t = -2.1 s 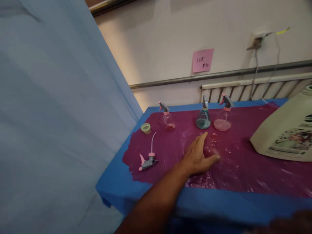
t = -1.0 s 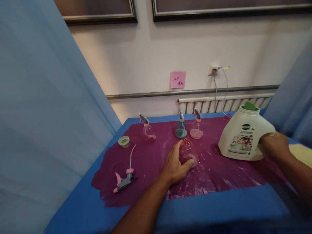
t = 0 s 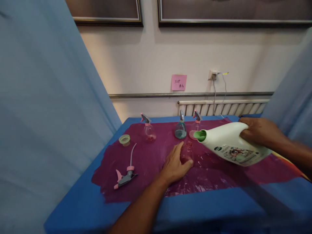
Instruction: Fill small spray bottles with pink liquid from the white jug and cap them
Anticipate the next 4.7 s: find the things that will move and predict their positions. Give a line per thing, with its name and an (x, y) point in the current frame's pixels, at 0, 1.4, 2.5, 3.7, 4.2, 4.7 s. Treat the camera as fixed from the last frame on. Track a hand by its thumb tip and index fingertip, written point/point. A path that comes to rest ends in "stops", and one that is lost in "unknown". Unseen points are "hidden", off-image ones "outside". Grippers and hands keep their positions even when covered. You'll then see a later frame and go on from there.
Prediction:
white jug with green spout: (234, 143) (237, 137) stops
right hand: (243, 130)/(240, 130) (242, 122)/(243, 120) (243, 118)/(244, 118) stops

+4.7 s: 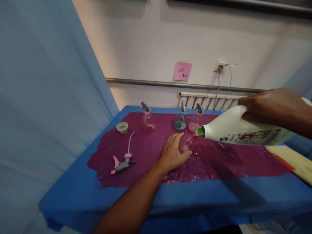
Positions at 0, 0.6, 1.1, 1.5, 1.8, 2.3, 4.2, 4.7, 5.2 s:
white jug with green spout: (243, 127) (243, 128) (243, 128) (243, 128) (243, 127) (243, 127) (234, 137) stops
grey and pink spray head with tube: (123, 164) (123, 164) (123, 164) (123, 164) (123, 164) (123, 164) (123, 164) (119, 169) (185, 116)
right hand: (246, 113)/(247, 113) (246, 114)/(246, 113) (247, 114)/(247, 113) (247, 114)/(247, 113) (247, 114)/(247, 113) (247, 114)/(247, 113) (190, 171)/(182, 167) (123, 167)/(125, 167) (178, 131)/(174, 121)

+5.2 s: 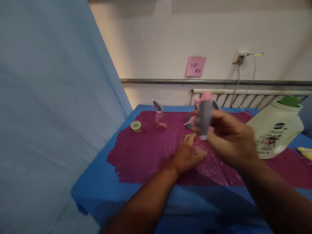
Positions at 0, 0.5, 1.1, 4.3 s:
grey and pink spray head with tube: (205, 114) (227, 108) (207, 122) (206, 123)
right hand: (194, 131)/(190, 120) (215, 124)/(217, 115) (206, 132)/(202, 128) (205, 135)/(211, 117)

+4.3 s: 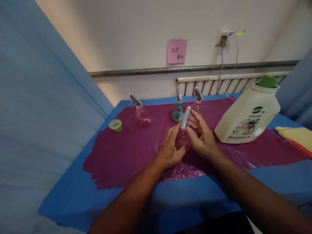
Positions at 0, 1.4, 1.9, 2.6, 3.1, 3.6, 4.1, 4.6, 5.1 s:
clear pink spray bottle: (183, 139) (184, 139) (185, 142) (164, 117) stops
grey and pink spray head with tube: (186, 118) (186, 119) (187, 119) (165, 98) (160, 97) stops
clear pink spray bottle: (143, 117) (143, 117) (143, 117) (143, 117) (143, 117) (144, 119) (173, 119) (182, 137) (179, 139)
grey and pink spray head with tube: (136, 101) (136, 101) (136, 101) (136, 101) (136, 101) (136, 104) (179, 94) (185, 117) (182, 119)
left hand: (187, 146)/(181, 122) (188, 147)/(178, 121) (178, 141)/(176, 123) (172, 136)/(174, 132) (176, 139)/(176, 132) (176, 137)/(176, 134) (174, 139)/(177, 136) (188, 143)/(180, 126) (189, 142)/(180, 127)
right hand: (186, 130)/(191, 110) (184, 130)/(191, 114) (180, 132)/(184, 127) (163, 106)/(163, 103) (161, 105)/(159, 92) (138, 112)/(136, 109) (173, 108)/(174, 99) (179, 129)/(181, 125) (181, 130)/(186, 114)

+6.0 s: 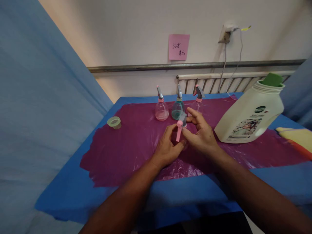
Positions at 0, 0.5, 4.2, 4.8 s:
white jug with green spout: (251, 112) (251, 112) (250, 118) (246, 122)
grey and pink spray head with tube: (181, 122) (183, 122) (116, 159) (116, 159)
right hand: (180, 129)/(186, 109) (180, 128)/(185, 108) (266, 117)/(265, 116) (263, 107)/(263, 107)

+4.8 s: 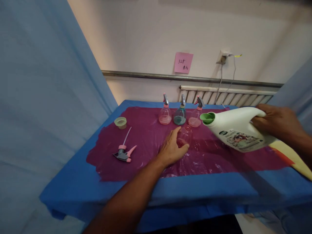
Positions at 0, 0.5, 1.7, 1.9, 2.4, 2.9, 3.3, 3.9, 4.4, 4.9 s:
white jug with green spout: (239, 129) (236, 125) (240, 121) (240, 120) stops
right hand: (252, 117)/(252, 117) (246, 112)/(249, 109) (248, 106)/(255, 105) (248, 105)/(254, 105) (249, 104)/(257, 105) stops

